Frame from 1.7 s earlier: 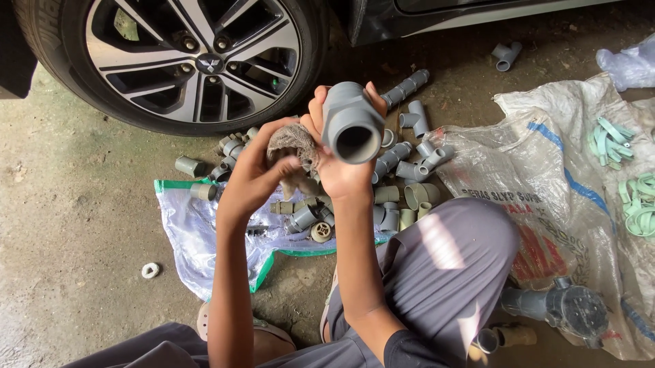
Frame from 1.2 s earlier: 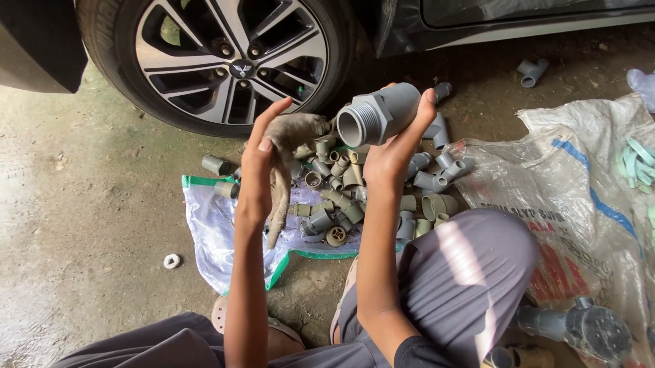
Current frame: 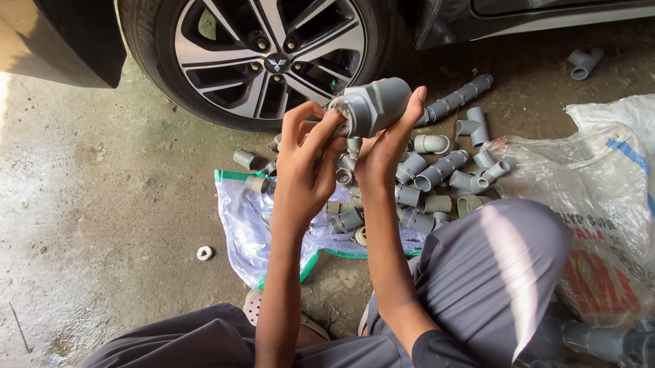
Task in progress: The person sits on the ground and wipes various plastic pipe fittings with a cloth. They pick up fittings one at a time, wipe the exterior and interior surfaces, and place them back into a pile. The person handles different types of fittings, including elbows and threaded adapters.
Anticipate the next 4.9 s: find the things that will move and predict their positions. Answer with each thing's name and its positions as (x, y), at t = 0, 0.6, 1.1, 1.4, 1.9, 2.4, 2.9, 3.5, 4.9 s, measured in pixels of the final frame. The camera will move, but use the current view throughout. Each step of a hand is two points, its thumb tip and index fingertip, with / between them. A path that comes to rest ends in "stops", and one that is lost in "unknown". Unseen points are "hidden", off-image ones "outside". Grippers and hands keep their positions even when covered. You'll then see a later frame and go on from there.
gray-beige cloth: (336, 121) (333, 170) (327, 143) (329, 144) (321, 179) (338, 188) (325, 215) (335, 198) (412, 123)
gray threaded pipe adapter: (375, 107) (358, 106) (373, 109) (373, 108) (348, 115) (375, 116) (361, 149) (363, 127) (422, 116)
left hand: (336, 136)/(342, 117) (324, 147)/(341, 118) (319, 145)/(327, 127) (325, 133)/(330, 123) (317, 126)/(316, 132) (343, 147)/(333, 143) (343, 166)/(325, 141) (327, 146)/(344, 132) (387, 152)/(394, 127)
right hand: (415, 83)/(382, 79) (408, 78)/(374, 75) (426, 78)/(388, 79) (424, 80)/(387, 79) (381, 105)/(368, 92) (429, 85)/(384, 83) (407, 123)/(373, 109) (394, 104)/(375, 103) (386, 124)/(435, 76)

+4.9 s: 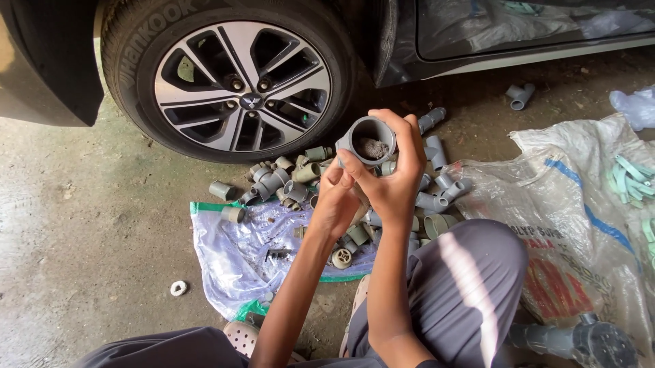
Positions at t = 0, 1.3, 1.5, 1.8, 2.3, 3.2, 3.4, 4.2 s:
gray-beige cloth: (370, 150) (343, 213) (350, 209) (397, 149) (371, 159) (442, 161) (494, 189) (386, 159)
gray threaded pipe adapter: (367, 143) (368, 159) (376, 159) (380, 175) (363, 187) (363, 206) (347, 202) (315, 144)
left hand: (351, 175)/(357, 154) (364, 183)/(337, 141) (371, 186)/(355, 147) (387, 200)/(372, 169) (392, 201)/(375, 166) (366, 220)/(360, 192) (352, 216)/(348, 191) (341, 175)/(347, 154)
right hand: (340, 150)/(374, 112) (396, 141)/(390, 148) (407, 136)/(402, 139) (415, 128)/(409, 132) (388, 137)/(381, 136) (476, 168)/(470, 144) (504, 198)/(498, 176) (419, 149)/(417, 132)

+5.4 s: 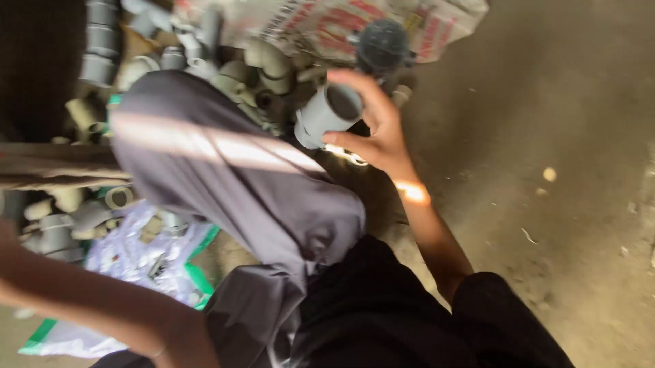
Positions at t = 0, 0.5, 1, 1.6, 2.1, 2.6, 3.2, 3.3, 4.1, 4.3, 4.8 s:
gray-beige cloth: hidden hidden (20, 208) (37, 186) outside outside (52, 90) (47, 91) (4, 166) outside outside
gray threaded pipe adapter: (327, 116) (387, 163) hidden hidden hidden hidden hidden hidden hidden hidden hidden
gray threaded pipe adapter: (141, 120) (141, 120) (141, 120) (141, 120) (141, 120) (141, 120) (139, 121) (139, 123) (24, 192) outside outside
right hand: (321, 141)/(335, 76) (378, 168)/(388, 147) (323, 145)/(310, 113) (31, 172)/(36, 155) outside (5, 118)/(41, 143) (73, 102)/(63, 113) (69, 100)/(62, 118) (7, 177)/outside outside outside

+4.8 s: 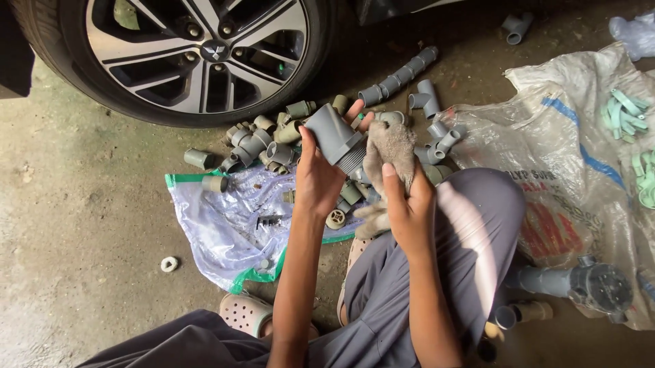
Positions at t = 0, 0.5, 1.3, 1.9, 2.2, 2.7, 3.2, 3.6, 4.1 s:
gray-beige cloth: (391, 155) (377, 157) (361, 218) (375, 188) (403, 178) (399, 183) (381, 193) (373, 207) (346, 203)
gray threaded pipe adapter: (337, 138) (339, 140) (333, 157) (319, 137) (330, 145) (351, 171) (341, 161) (352, 167) (309, 150)
left hand: (300, 127)/(340, 103) (318, 132)/(338, 108) (303, 150)/(334, 120) (311, 150)/(301, 111) (300, 152)/(315, 116) (340, 183)/(362, 134) (356, 191)/(354, 132) (338, 181)/(364, 124) (293, 150)/(286, 148)
right hand: (391, 167)/(393, 146) (383, 171)/(360, 154) (367, 167)/(355, 158) (391, 172)/(381, 161) (403, 176)/(408, 153) (400, 172)/(383, 163) (383, 178)/(377, 167) (386, 179)/(380, 162) (358, 192)/(344, 202)

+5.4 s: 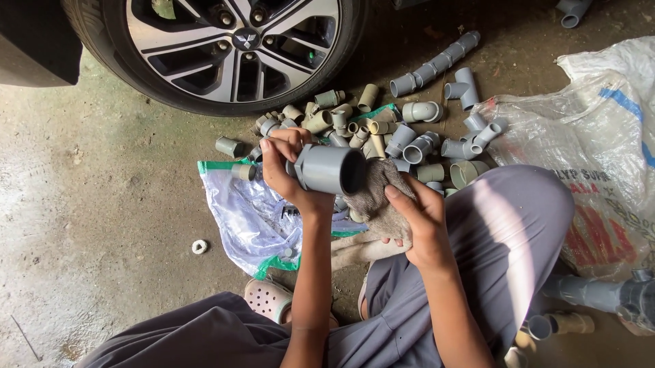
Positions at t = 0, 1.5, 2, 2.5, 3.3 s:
gray-beige cloth: (383, 204) (381, 228) (345, 228) (373, 225) (359, 234)
gray threaded pipe adapter: (326, 170) (344, 191) (314, 186) (329, 198) (350, 199)
left hand: (261, 142)/(291, 163) (276, 158)/(313, 182) (242, 163)/(278, 183) (257, 166)/(292, 186) (298, 162)/(326, 180)
right hand: (390, 185)/(385, 192) (368, 212)/(375, 221) (366, 211)/(351, 196) (358, 216)/(359, 220) (372, 208)/(375, 219)

